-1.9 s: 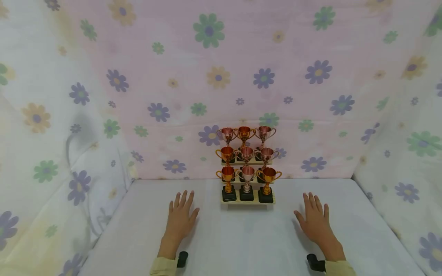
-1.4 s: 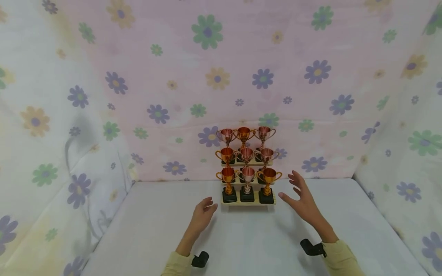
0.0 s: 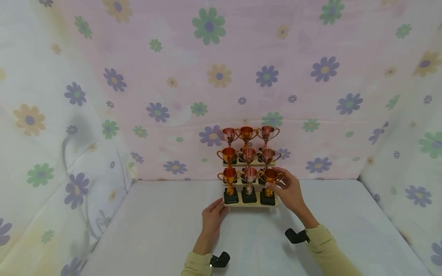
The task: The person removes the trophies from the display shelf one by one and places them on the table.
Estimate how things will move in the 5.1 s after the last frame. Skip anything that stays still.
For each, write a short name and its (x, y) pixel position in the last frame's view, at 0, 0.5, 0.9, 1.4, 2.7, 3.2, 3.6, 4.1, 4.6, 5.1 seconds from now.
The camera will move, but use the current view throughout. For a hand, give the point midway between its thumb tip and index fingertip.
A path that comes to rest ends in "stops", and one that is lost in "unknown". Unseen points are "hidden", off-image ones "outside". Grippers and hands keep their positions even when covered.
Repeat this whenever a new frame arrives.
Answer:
gold trophy: (269, 186) (270, 188) (284, 191) (306, 193) (299, 182) stops
right hand: (264, 176) (266, 177) (281, 181) (304, 183) (296, 172) (297, 173) (297, 179) (292, 201) (277, 191) (263, 183)

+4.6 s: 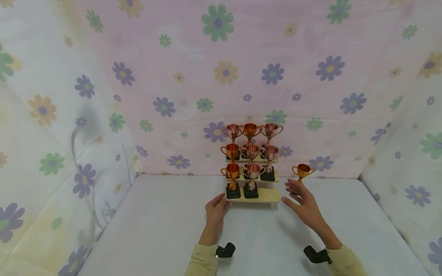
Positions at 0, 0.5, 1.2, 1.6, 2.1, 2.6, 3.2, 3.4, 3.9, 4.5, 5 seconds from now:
rose-gold trophy: (252, 180) (252, 180) (252, 180) (252, 181) (252, 181) (252, 181) (264, 184) (277, 192) (313, 207) (331, 201) (325, 188)
right hand: (279, 188) (265, 179) (255, 174) (251, 174) (250, 173) (247, 171) (260, 174) (274, 182) (314, 198) (332, 191) (325, 179)

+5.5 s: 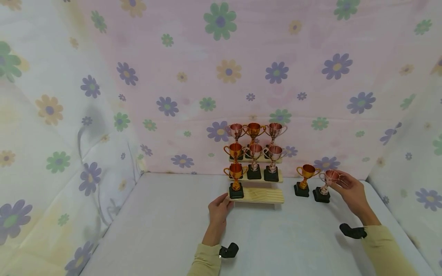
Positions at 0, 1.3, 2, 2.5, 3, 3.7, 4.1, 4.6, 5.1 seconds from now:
gold trophy: (236, 180) (236, 180) (236, 180) (236, 180) (236, 180) (236, 180) (236, 180) (240, 187) (271, 209)
right hand: (326, 175) (305, 212) (257, 207) (249, 179) (241, 172) (233, 170) (229, 169) (235, 180) (265, 202)

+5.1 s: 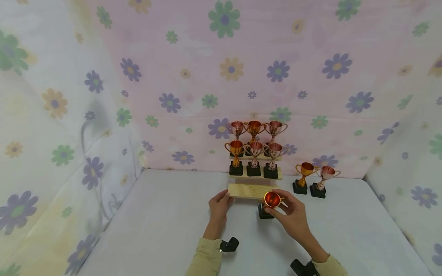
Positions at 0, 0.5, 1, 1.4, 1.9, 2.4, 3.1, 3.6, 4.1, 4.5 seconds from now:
gold trophy: (270, 205) (328, 218) (353, 210) (352, 199) (347, 189) (342, 184) (343, 184) stops
right hand: (265, 199) (325, 208) (353, 201) (352, 189) (347, 179) (342, 173) (345, 182) (335, 206) (303, 204) (283, 185)

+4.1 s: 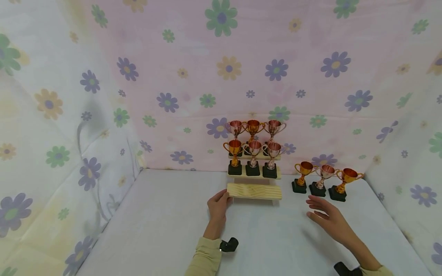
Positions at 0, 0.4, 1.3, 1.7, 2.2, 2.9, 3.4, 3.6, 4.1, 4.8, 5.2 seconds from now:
rose-gold trophy: (271, 159) (271, 159) (271, 160) (273, 161) (284, 176) (311, 209) (317, 201) (318, 197) (316, 193) (312, 192) (312, 191)
right hand: (302, 203) (282, 185) (268, 151) (269, 151) (283, 168) (308, 203) (316, 194) (317, 190) (315, 184) (310, 184) (312, 199)

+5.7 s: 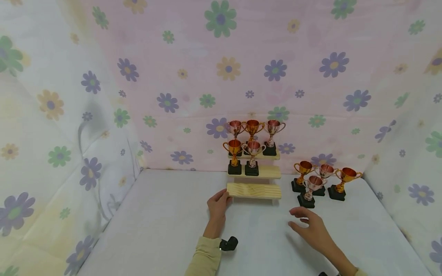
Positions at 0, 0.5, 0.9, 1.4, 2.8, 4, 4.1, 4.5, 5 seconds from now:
rose-gold trophy: (253, 158) (253, 158) (253, 158) (253, 158) (252, 157) (285, 187) (294, 194) (329, 212) (341, 206)
right hand: (285, 216) (267, 187) (265, 162) (262, 150) (246, 147) (280, 179) (289, 185) (325, 203) (338, 197)

